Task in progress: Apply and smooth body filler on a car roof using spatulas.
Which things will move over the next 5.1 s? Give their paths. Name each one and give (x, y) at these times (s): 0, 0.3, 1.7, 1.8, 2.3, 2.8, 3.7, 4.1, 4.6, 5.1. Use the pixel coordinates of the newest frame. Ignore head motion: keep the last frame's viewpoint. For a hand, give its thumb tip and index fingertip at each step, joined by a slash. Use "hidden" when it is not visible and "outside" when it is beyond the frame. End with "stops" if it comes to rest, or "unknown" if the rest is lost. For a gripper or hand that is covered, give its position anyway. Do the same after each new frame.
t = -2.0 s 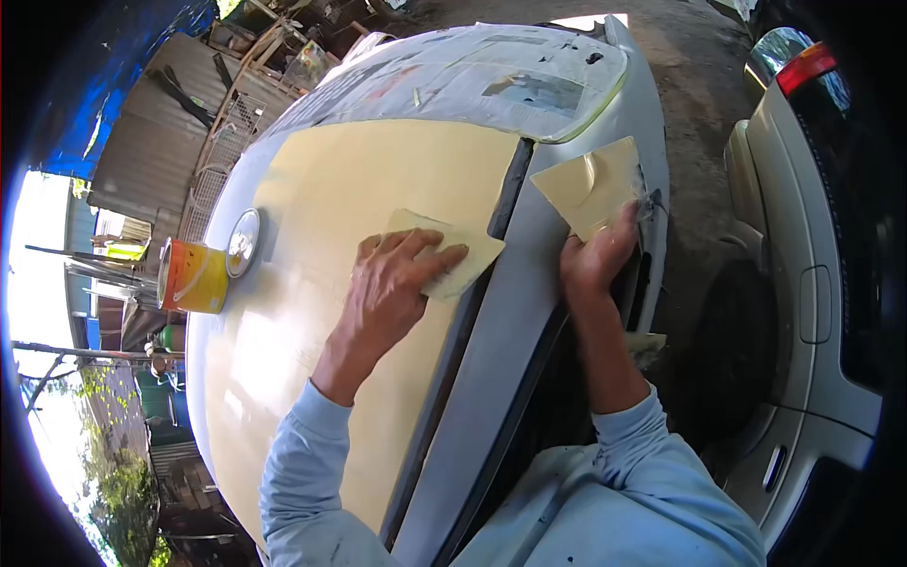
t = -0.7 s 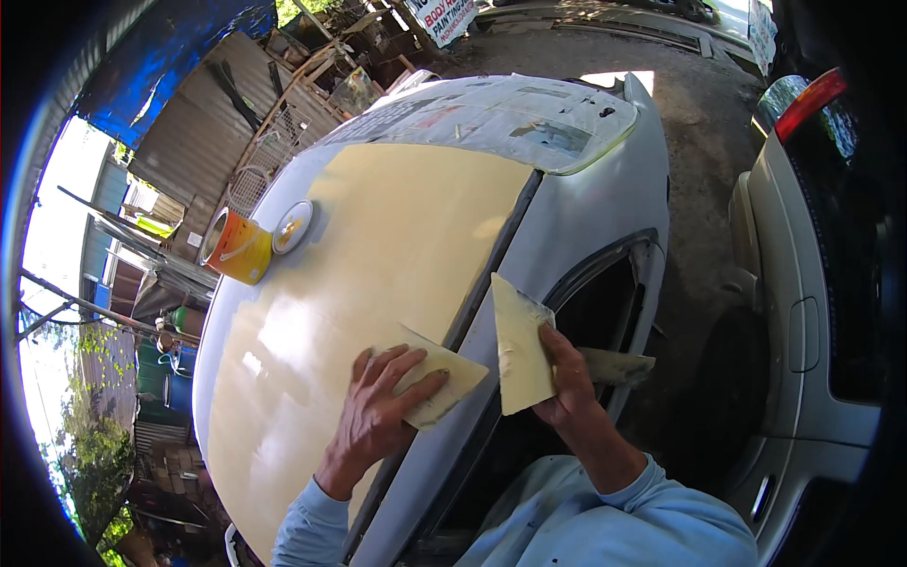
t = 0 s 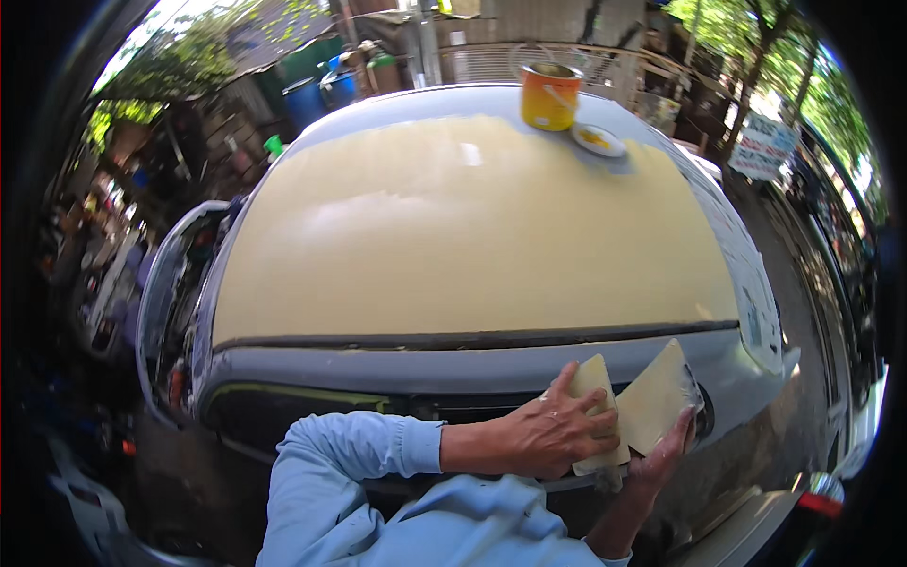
rounded filler-coated spatula: (591, 414) (534, 438) (342, 485) (338, 482) (217, 391) (225, 318) (231, 380) (254, 397) (204, 383) (233, 363)
dark-edged filler-coated spatula: (658, 398) (603, 365) (395, 455) (394, 460) (434, 442) (436, 433) (301, 352) (263, 312) (224, 325) (222, 311)
left hand: (568, 451)/(612, 441) (527, 475)/(553, 459) (368, 522)/(349, 492) (354, 514)/(343, 484) (218, 407)/(208, 382) (217, 332)/(223, 315) (248, 406)/(235, 370) (268, 430)/(253, 388) (227, 402)/(200, 368) (250, 394)/(230, 352)
right hand: (662, 418)/(691, 398) (601, 422)/(607, 379) (404, 460)/(396, 441) (410, 445)/(390, 434) (453, 430)/(432, 417) (454, 423)/(443, 407) (306, 334)/(309, 324) (259, 313)/(267, 309) (223, 298)/(219, 312) (217, 291)/(223, 297)

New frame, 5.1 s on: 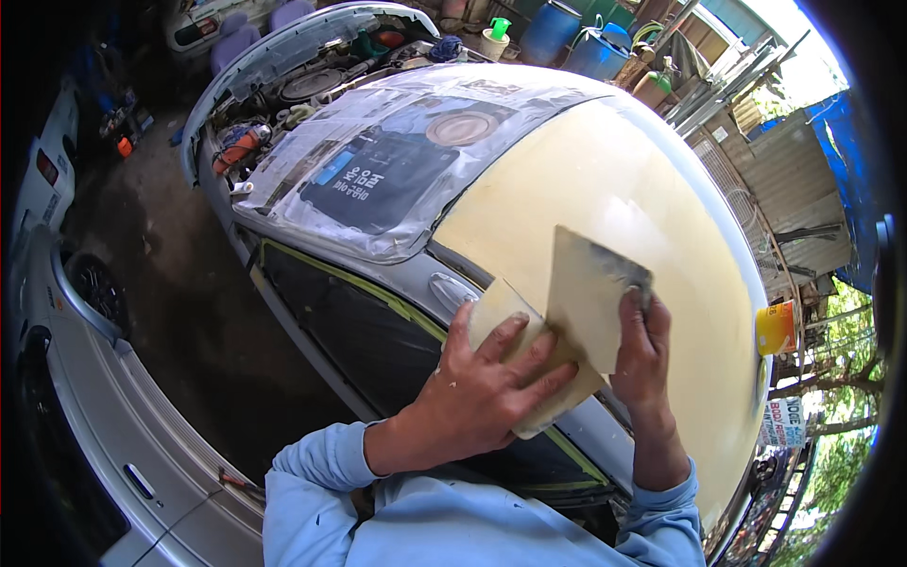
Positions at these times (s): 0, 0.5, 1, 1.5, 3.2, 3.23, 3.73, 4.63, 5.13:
rounded filler-coated spatula: (531, 357) (446, 297) (334, 316) (325, 311) (467, 222) (482, 229) (500, 278) (467, 264) (373, 278)
dark-edged filler-coated spatula: (595, 295) (604, 262) (496, 227) (483, 225) (559, 220) (565, 218) (537, 213) (539, 271) (533, 196)
left hand: (521, 413)/(571, 367) (480, 367)/(470, 286) (348, 357)/(329, 297) (336, 349)/(323, 293) (473, 266)/(495, 210) (489, 277)/(514, 222) (511, 363)/(520, 283) (488, 307)/(490, 260) (394, 304)/(381, 260)
right hand: (636, 287)/(613, 283) (673, 268)/(621, 233) (538, 230)/(487, 224) (527, 231)/(487, 223) (585, 207)/(571, 194) (590, 206)/(575, 192) (571, 219)/(549, 203) (569, 233)/(548, 228) (559, 212)/(535, 191)

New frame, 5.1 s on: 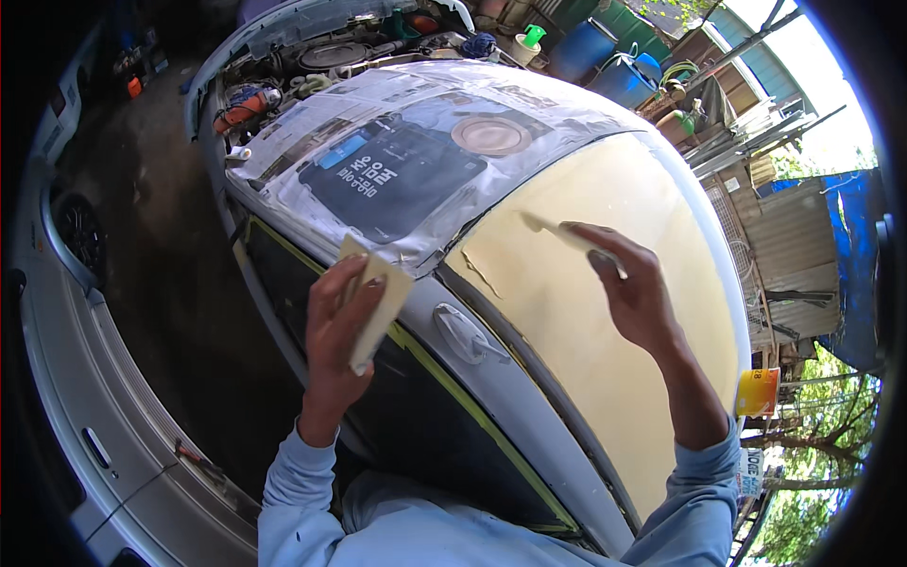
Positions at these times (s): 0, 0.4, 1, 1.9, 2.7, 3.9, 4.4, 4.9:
rounded filler-coated spatula: (373, 302) (327, 333) (330, 330) (335, 332) (334, 341) stops
dark-edged filler-coated spatula: (570, 238) (509, 244) (501, 242) (494, 247) (550, 266) (494, 253) (488, 251) (528, 286)
left hand: (393, 335)/(386, 282) (338, 375)/(327, 310) (337, 375)/(326, 310) (344, 375)/(332, 312) (336, 374)/(330, 319) (329, 359)/(331, 320) (328, 361)/(328, 320) (346, 384)/(334, 323)
right hand: (594, 262)/(574, 234) (546, 267)/(499, 255) (539, 262)/(495, 257) (532, 274)/(488, 261) (579, 292)/(534, 282) (535, 279)/(489, 267) (528, 275)/(485, 264) (562, 317)/(520, 304)

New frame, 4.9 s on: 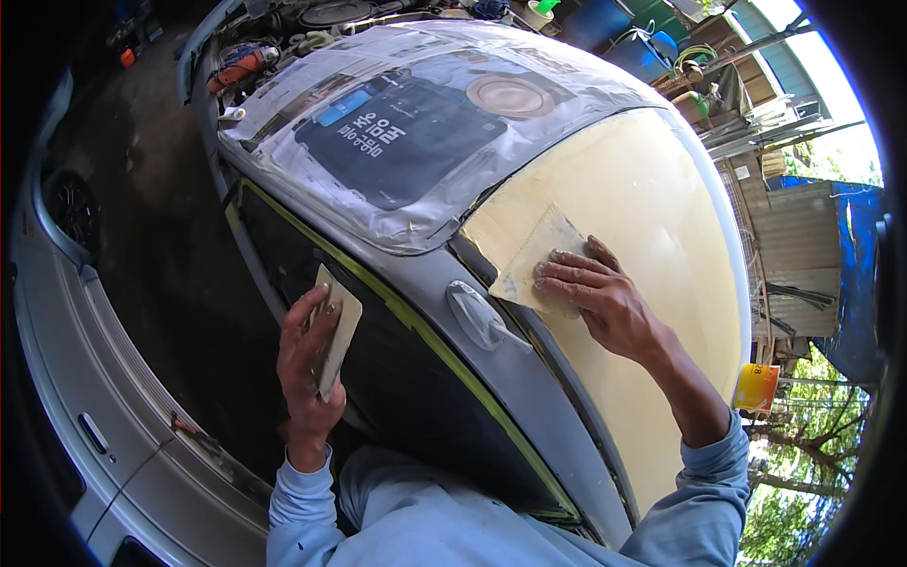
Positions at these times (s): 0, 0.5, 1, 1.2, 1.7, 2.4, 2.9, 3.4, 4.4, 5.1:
rounded filler-coated spatula: (337, 327) (334, 333) (334, 327) (335, 328) (332, 330) (335, 336) (325, 357) (334, 348) (327, 351) (327, 346)
dark-edged filler-coated spatula: (547, 264) (536, 222) (524, 219) (514, 219) (513, 219) (564, 278) (586, 226) (534, 205) (517, 219) (521, 218)
left hand: (346, 372)/(333, 302) (339, 368)/(328, 308) (339, 366)/(330, 303) (340, 368)/(330, 302) (334, 360)/(328, 304) (332, 359)/(335, 311) (320, 375)/(321, 334) (329, 372)/(332, 326) (327, 376)/(325, 326) (331, 376)/(325, 322)
right hand: (582, 299)/(539, 283) (578, 252)/(526, 236) (569, 250)/(519, 232) (558, 246)/(507, 231) (556, 247)/(506, 231) (594, 311)/(554, 300) (614, 252)/(574, 234) (560, 229)/(523, 210) (553, 246)/(509, 230) (554, 242)/(513, 225)

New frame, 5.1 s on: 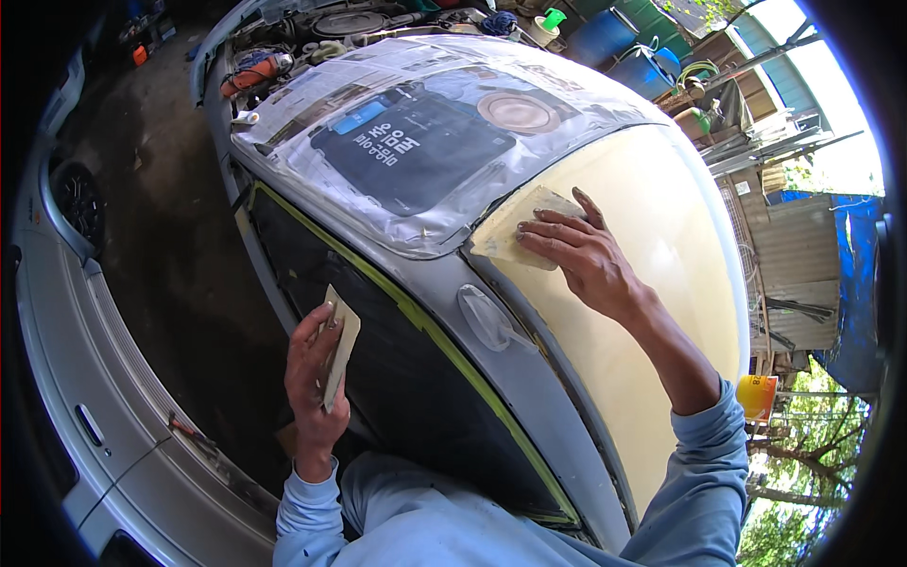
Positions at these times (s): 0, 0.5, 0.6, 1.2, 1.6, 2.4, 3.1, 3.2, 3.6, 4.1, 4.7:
rounded filler-coated spatula: (340, 343) (346, 343) (349, 343) (346, 346) (346, 350) (526, 450) (500, 551) outside outside (512, 487) (626, 454)
dark-edged filler-coated spatula: (527, 228) (520, 225) (517, 225) (542, 254) (569, 288) (570, 515) (572, 553) (613, 553) (568, 552) outside (571, 505)
left hand: (343, 372)/(339, 319) (345, 370)/(343, 318) (346, 370)/(345, 319) (348, 369)/(345, 319) (342, 373)/(348, 325) (502, 480)/(560, 466) (477, 561)/(517, 562) outside outside (445, 508)/(498, 467) (517, 545)/(509, 536)
right hand: (559, 251)/(520, 234) (555, 250)/(513, 233) (554, 251)/(511, 232) (575, 284)/(535, 265) (595, 318)/(560, 299) (607, 499)/(598, 478) (610, 552)/(604, 539) (632, 556)/(628, 540) (589, 554)/(588, 534) outside/(516, 554) (582, 534)/(573, 516)

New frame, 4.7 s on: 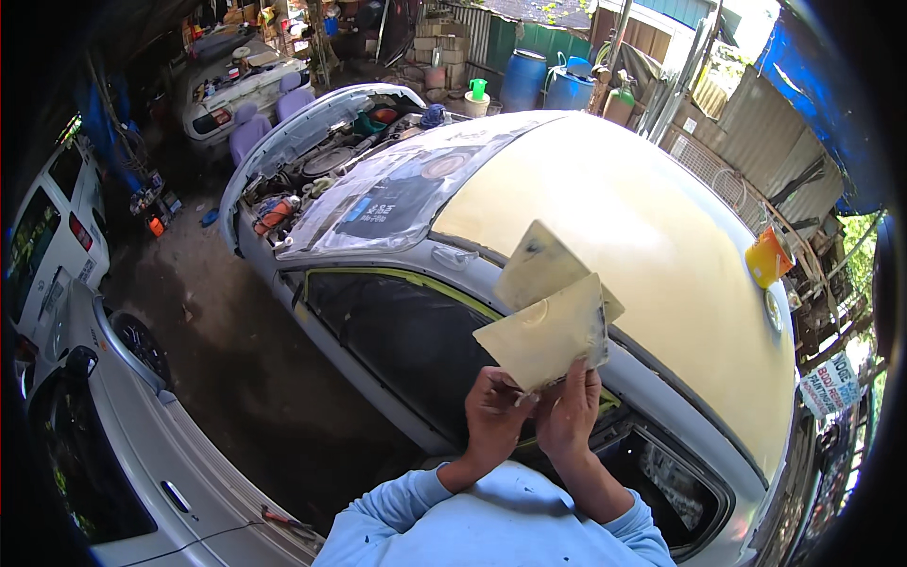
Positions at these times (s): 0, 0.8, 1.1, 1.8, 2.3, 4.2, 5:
rounded filler-coated spatula: (550, 269) (569, 380) (578, 378) (601, 380) (554, 310) (464, 213) (465, 212)
dark-edged filler-coated spatula: (548, 333) (521, 390) (551, 404) (532, 394) (467, 375) (403, 310) (405, 308)
left hand: (534, 396)/(517, 381) (512, 410)/(522, 382) (539, 442)/(568, 416) (508, 424)/(555, 398) (447, 351)/(454, 349) (376, 302)/(387, 300) (380, 302)/(390, 297)
right hand: (580, 361)/(563, 349) (587, 382)/(586, 368) (594, 382)/(575, 374) (624, 367)/(609, 356) (589, 330)/(557, 319) (488, 216)/(461, 219) (491, 212)/(464, 216)

